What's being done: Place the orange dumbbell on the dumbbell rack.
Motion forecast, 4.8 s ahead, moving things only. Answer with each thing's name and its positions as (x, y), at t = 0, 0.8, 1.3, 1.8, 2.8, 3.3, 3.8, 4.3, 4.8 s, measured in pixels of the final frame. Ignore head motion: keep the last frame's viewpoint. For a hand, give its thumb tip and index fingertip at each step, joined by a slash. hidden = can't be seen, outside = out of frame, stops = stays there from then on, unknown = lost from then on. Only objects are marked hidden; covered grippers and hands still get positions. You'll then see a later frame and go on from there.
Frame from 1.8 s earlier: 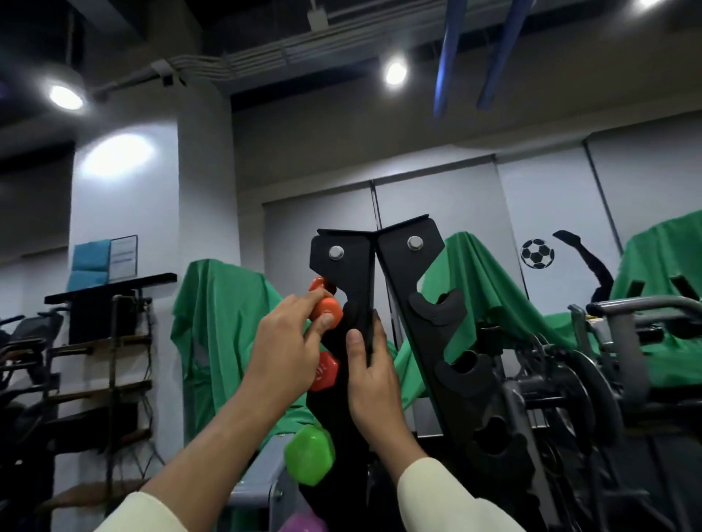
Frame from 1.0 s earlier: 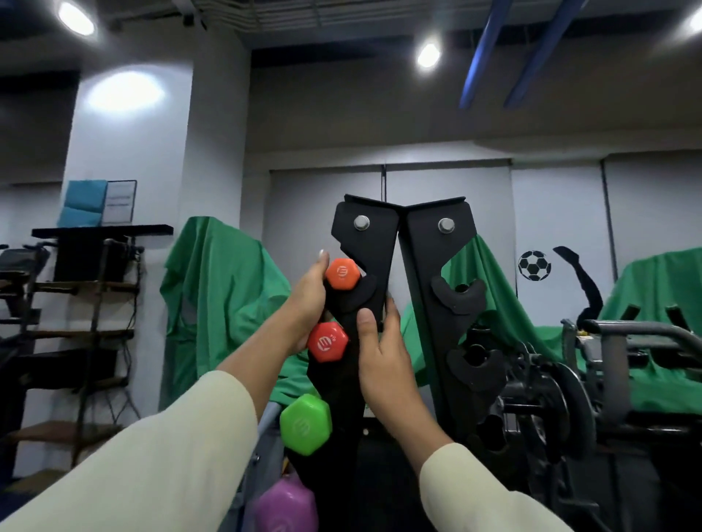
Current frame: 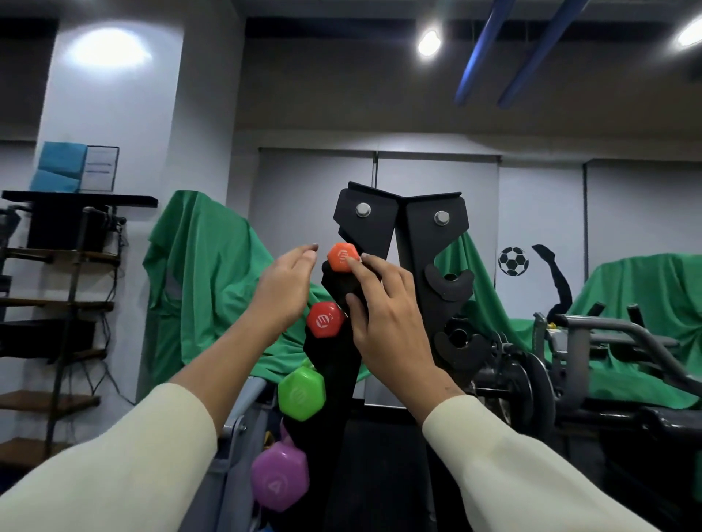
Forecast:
small orange dumbbell: hidden outside outside outside outside outside outside (432, 467) (497, 281)
left hand: (311, 250)/(322, 244) outside outside outside outside outside outside (406, 437)/(403, 420) (429, 312)/(408, 283)
right hand: (356, 295)/(357, 259) outside outside outside outside outside outside (473, 473)/(447, 458) (500, 302)/(504, 286)

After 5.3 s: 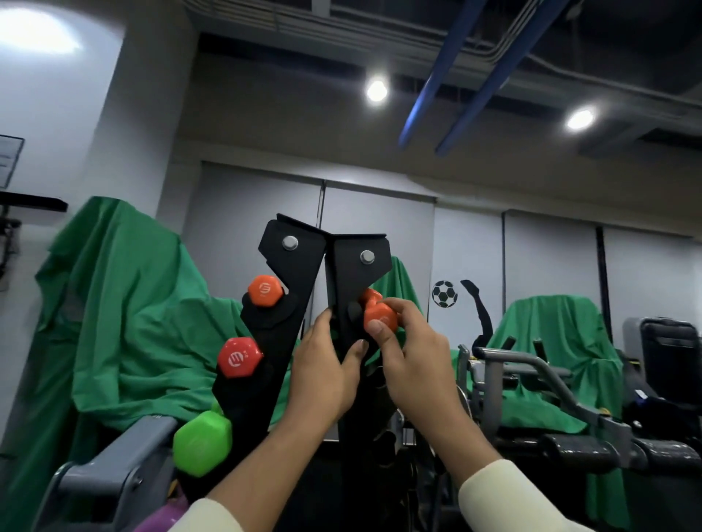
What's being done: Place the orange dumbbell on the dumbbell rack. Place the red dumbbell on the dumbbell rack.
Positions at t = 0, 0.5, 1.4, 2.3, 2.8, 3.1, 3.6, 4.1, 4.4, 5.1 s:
left hand: (362, 341)/(341, 309) (364, 341)/(336, 303) (360, 347)/(343, 311) (362, 348)/(346, 316) (361, 347)/(344, 317) (360, 347)/(343, 319) (361, 352)/(339, 311) (360, 352)/(335, 312) (352, 349)/(329, 304) (314, 438)/(308, 392)
right hand: (373, 321)/(379, 307) (373, 329)/(381, 315) (370, 300)/(373, 296) (364, 294)/(372, 324) (371, 293)/(357, 305) (362, 298)/(350, 309) (369, 311)/(381, 279) (371, 313)/(375, 284) (373, 319)/(373, 285) (348, 438)/(343, 421)

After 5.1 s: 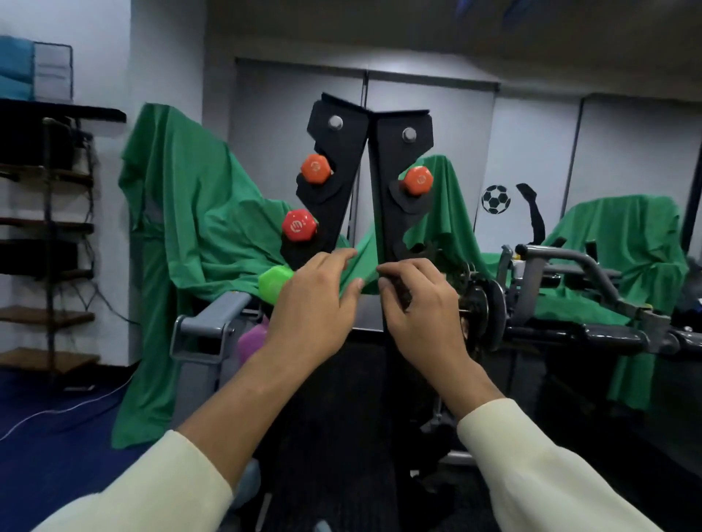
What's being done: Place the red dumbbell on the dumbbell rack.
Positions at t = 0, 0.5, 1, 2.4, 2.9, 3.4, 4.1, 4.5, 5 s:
red dumbbell: hidden outside outside outside outside (345, 475) (411, 299) (443, 230) (421, 230)
left hand: (360, 278)/(355, 247) (310, 523)/(305, 491) outside outside outside (324, 468)/(312, 438) (390, 311)/(389, 299) (404, 257)/(391, 243) (400, 273)/(378, 243)
right hand: (387, 280)/(383, 268) (334, 511)/(331, 499) outside outside outside (376, 489)/(374, 475) (450, 317)/(434, 304) (462, 281)/(463, 261) (412, 263)/(428, 245)

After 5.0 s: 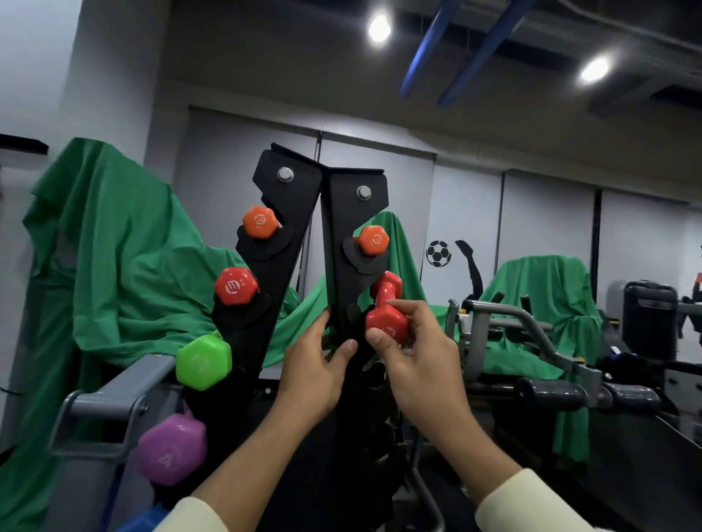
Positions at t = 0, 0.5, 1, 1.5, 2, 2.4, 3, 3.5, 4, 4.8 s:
red dumbbell: (386, 309) (372, 307) (371, 307) (377, 301) stops
left hand: (355, 340)/(330, 304) (351, 342)/(335, 307) (353, 344)/(336, 306) (353, 345)/(335, 308) (355, 345)/(337, 311) (325, 268)/(379, 284) (326, 268)/(368, 279) (335, 296)/(332, 294) (362, 339)/(326, 288) (357, 355)/(330, 293)
right hand: (369, 332)/(386, 312) (357, 322)/(372, 306) (357, 316)/(375, 305) (362, 302)/(380, 296) (366, 300)/(376, 300) (362, 311)/(377, 273) (362, 308)/(373, 273) (371, 325)/(377, 271) (371, 319)/(368, 279) (366, 337)/(375, 280)

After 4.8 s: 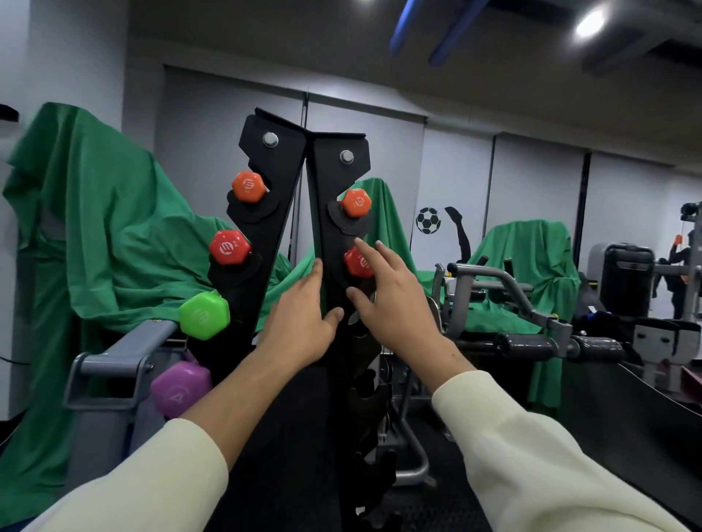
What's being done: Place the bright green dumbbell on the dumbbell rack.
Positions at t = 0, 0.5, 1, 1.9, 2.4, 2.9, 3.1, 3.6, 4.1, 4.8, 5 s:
bright green dumbbell: hidden hidden outside outside outside outside outside outside outside (338, 395) (352, 373)
left hand: (343, 307)/(317, 253) (299, 423)/(294, 362) outside outside outside outside outside outside outside (316, 365)/(315, 358) (334, 345)/(334, 337)
right hand: (351, 291)/(358, 239) (307, 399)/(312, 369) outside outside outside outside outside outside (311, 531)/outside (350, 448)/(352, 400) (365, 442)/(368, 376)

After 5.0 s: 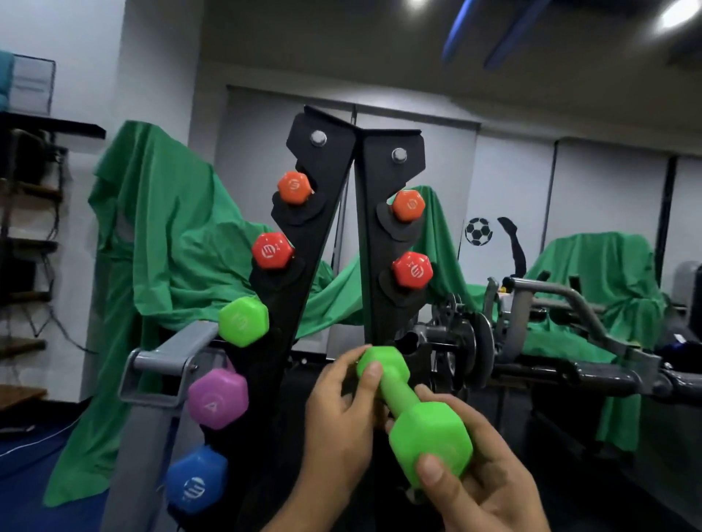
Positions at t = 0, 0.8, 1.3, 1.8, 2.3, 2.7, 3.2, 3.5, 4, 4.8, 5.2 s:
bright green dumbbell: (404, 404) (445, 349) (430, 333) (430, 335) (419, 340) (420, 343) (419, 341) (414, 341) (412, 342) (419, 333) (416, 332)
left hand: (380, 364)/(380, 355) (388, 320)/(377, 308) (389, 331)/(380, 317) (408, 364)/(425, 317) (433, 370)/(429, 316) (428, 362)/(420, 316) (332, 323)/(340, 314) (360, 299)/(390, 308) stops
right hand: (421, 499)/(420, 406) (410, 393)/(430, 354) (401, 350)/(422, 323) (416, 346)/(425, 317) (419, 301)/(407, 310) (409, 321)/(408, 333) (457, 326)/(447, 315) (396, 341)/(418, 314) (393, 340)/(415, 314) (405, 324)/(434, 326) (398, 326)/(427, 321)

